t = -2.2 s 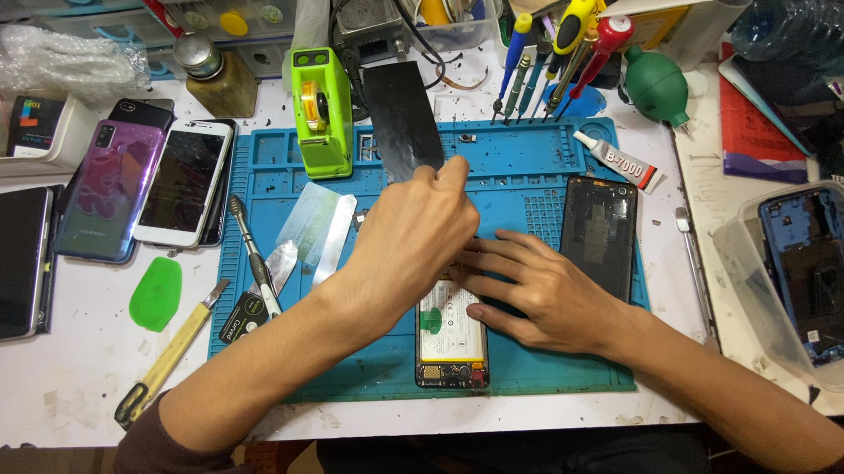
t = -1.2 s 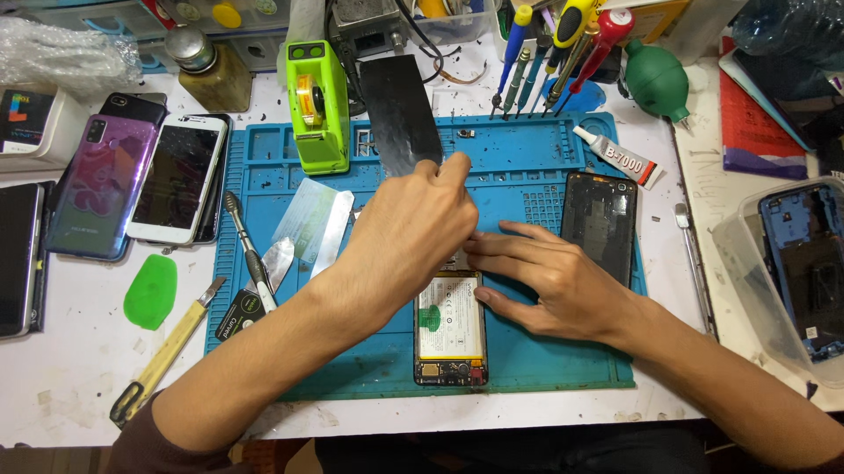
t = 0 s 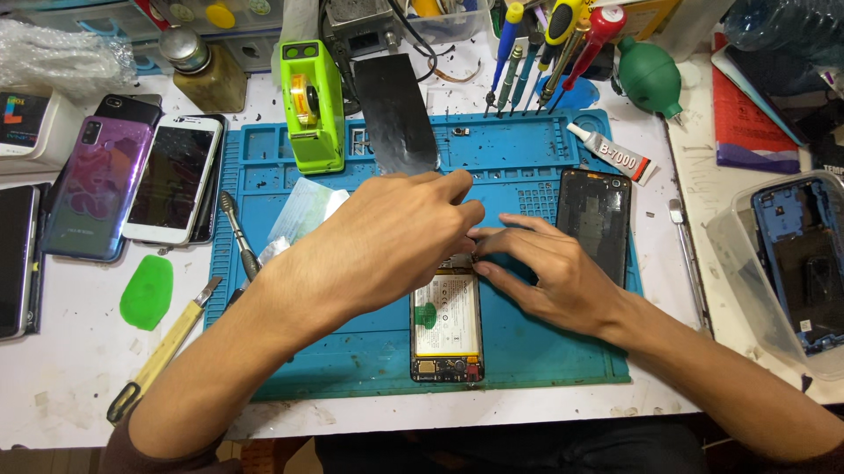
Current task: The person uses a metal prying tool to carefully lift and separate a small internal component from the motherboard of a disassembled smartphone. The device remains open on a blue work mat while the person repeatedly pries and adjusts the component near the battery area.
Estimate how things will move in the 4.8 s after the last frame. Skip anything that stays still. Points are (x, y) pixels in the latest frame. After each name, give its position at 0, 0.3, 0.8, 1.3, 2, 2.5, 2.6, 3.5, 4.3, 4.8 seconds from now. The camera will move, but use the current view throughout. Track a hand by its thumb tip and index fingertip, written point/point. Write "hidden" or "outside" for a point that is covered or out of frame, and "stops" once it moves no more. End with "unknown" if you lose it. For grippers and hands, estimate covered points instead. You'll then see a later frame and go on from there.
left hand: (461, 239)/(451, 235) (460, 238)/(450, 234) (456, 240)/(454, 236) (465, 236)/(445, 230) (458, 236)/(454, 233) (447, 238)/(442, 241) (445, 240)/(444, 243) (419, 236)/(418, 255) (434, 248)/(451, 246) (433, 248)/(450, 247)

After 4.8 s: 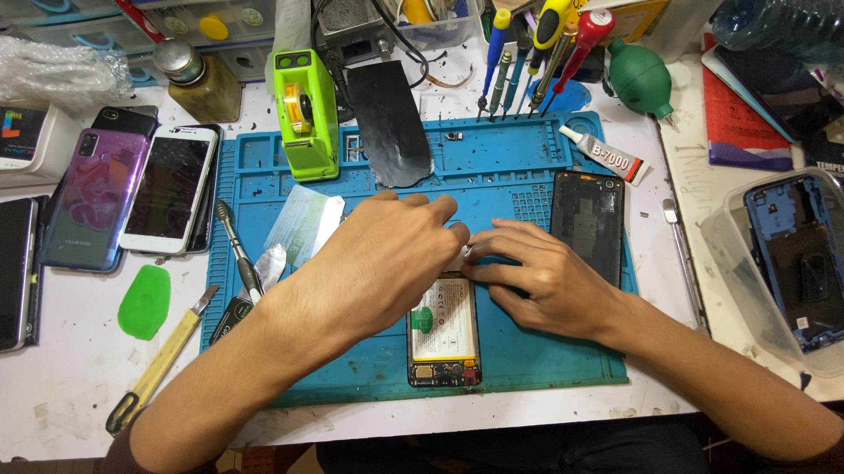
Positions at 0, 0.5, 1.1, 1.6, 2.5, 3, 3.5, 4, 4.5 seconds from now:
left hand: (427, 252)/(444, 251) (426, 252)/(443, 251) (430, 247)/(418, 257) (427, 263)/(449, 256) (443, 261)/(462, 256) (429, 255)/(441, 266) (451, 258)/(463, 260) (438, 243)/(439, 254) (448, 261)/(464, 260)
right hand: (487, 278)/(468, 275) (487, 278)/(467, 274) (486, 278)/(465, 277) (487, 276)/(466, 274) (491, 273)/(486, 279) (489, 277)/(470, 276) (493, 274)/(490, 281) (488, 282)/(469, 276) (492, 273)/(489, 277)

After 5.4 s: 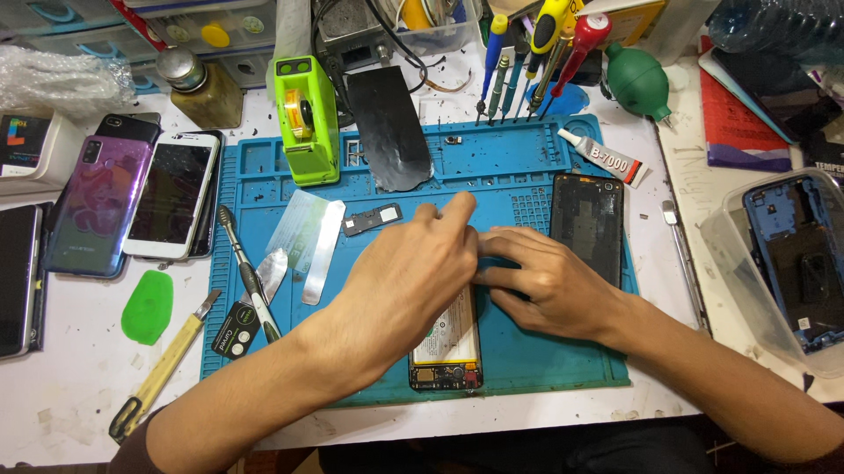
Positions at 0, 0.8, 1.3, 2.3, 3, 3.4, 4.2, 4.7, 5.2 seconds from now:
left hand: (423, 261)/(447, 253) (415, 273)/(440, 266) (430, 270)/(450, 279) (441, 252)/(449, 266) (446, 259)/(450, 275) (430, 285)/(457, 275) (429, 269)/(449, 261) (413, 271)/(439, 267) (428, 267)/(442, 270)
right hand: (488, 280)/(470, 277) (492, 282)/(471, 278) (493, 277)/(482, 282) (492, 278)/(476, 280) (492, 280)/(483, 283) (491, 278)/(488, 284) (493, 281)/(477, 283) (488, 281)/(469, 278) (490, 278)/(469, 277)

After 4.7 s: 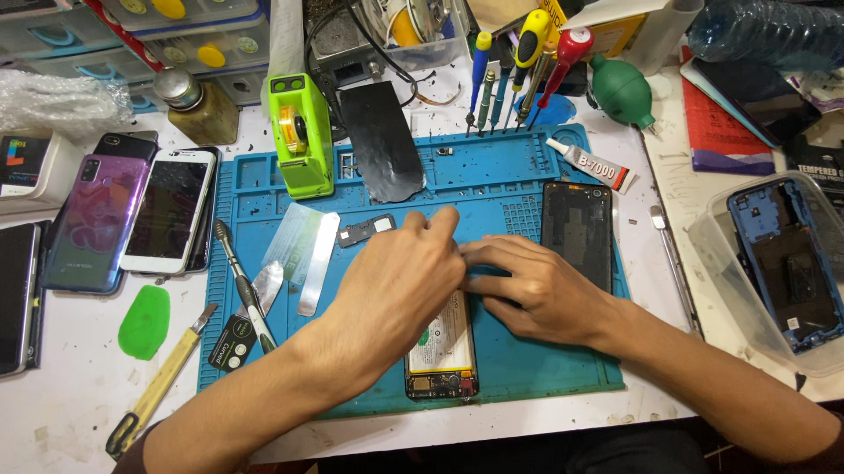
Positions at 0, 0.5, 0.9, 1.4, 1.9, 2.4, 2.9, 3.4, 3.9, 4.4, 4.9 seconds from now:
thin metal prying tool: hidden hidden (444, 248) (458, 260) hidden hidden hidden (460, 259) (460, 260) (422, 192) (423, 193)
left hand: (406, 279)/(432, 274) (421, 275)/(436, 278) (429, 254)/(422, 254) (451, 269)/(439, 265) (448, 266)/(438, 267) (443, 263)/(437, 263) (444, 265)/(438, 265) (444, 266)/(436, 263) (443, 266)/(437, 263) (444, 258)/(428, 253) (448, 262)/(434, 254)
right hand: (480, 288)/(461, 285) (483, 285)/(461, 284) (468, 290)/(452, 269) (464, 289)/(462, 274) (467, 285)/(461, 279) (470, 282)/(464, 276) stops

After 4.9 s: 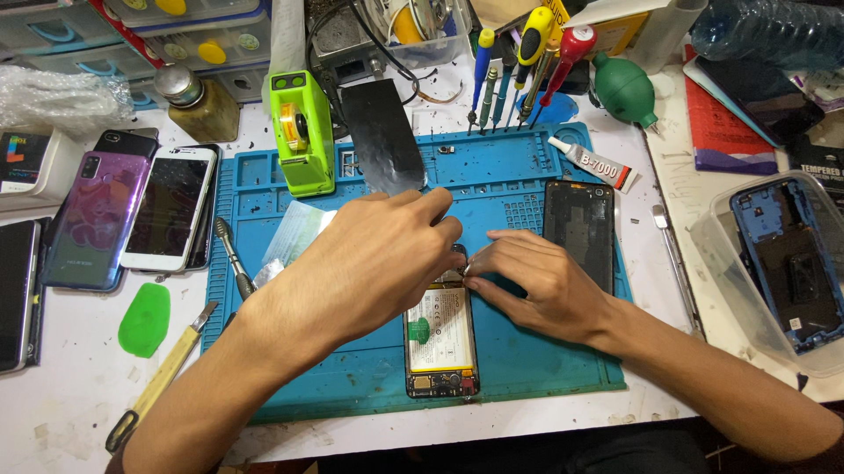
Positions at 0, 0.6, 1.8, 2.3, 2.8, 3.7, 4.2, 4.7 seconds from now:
thin metal prying tool: (425, 191) hidden hidden hidden (448, 224) (441, 203) (448, 206) (455, 213)
left hand: (450, 261)/(436, 253) (453, 262)/(437, 251) (454, 261)/(447, 252) (438, 254)/(447, 251) (453, 257)/(447, 251) (448, 233)/(439, 225) (453, 234)/(445, 227) (430, 241)/(458, 231)
right hand: (469, 283)/(472, 276) (468, 284)/(471, 275) (469, 283)/(474, 276) (471, 279)/(476, 270) (469, 282)/(475, 270) (464, 283)/(474, 254) stops

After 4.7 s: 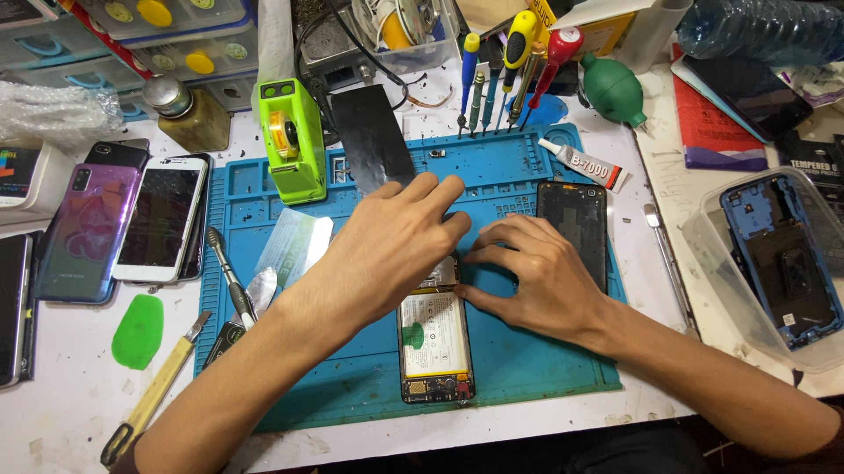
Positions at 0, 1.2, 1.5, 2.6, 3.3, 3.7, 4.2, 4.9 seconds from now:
left hand: (420, 247)/(448, 235) (459, 225)/(427, 231) (442, 233)/(448, 237) (472, 230)/(449, 222) (443, 219)/(433, 222) (440, 217)/(438, 220) (434, 253)/(460, 233) (438, 220)/(440, 232)

